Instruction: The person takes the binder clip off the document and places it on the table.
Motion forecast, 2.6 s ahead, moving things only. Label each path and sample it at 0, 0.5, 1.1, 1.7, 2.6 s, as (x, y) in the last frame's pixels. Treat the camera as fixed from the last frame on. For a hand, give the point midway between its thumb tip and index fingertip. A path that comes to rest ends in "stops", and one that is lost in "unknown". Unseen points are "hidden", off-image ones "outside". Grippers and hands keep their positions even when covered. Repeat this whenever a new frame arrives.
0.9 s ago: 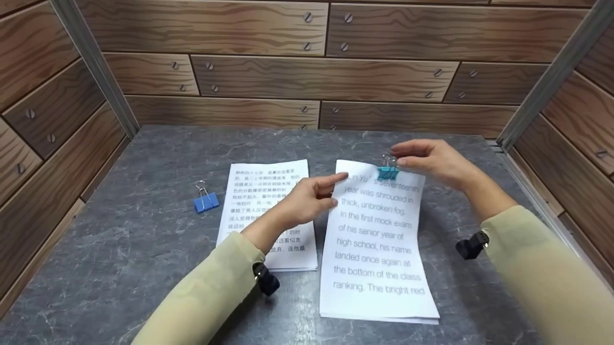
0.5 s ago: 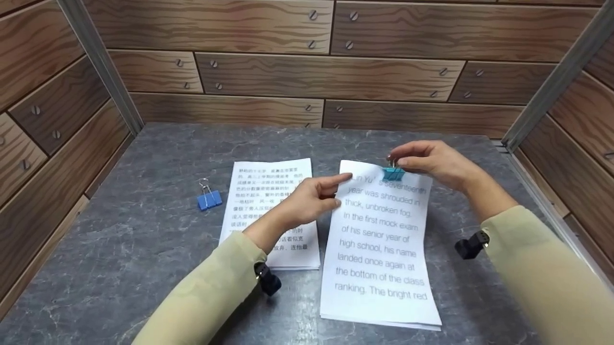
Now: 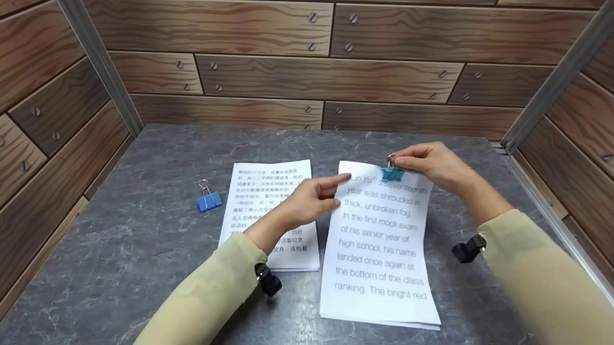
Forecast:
teal binder clip: (391, 173) (407, 154) (428, 170) (435, 190) (430, 203)
white paper stack with English text: (379, 243) (378, 238) (371, 232) stops
left hand: (354, 193) (352, 192) (342, 190) (337, 194) (339, 195)
right hand: (398, 165) (416, 148) (438, 166) (444, 184) (438, 194)

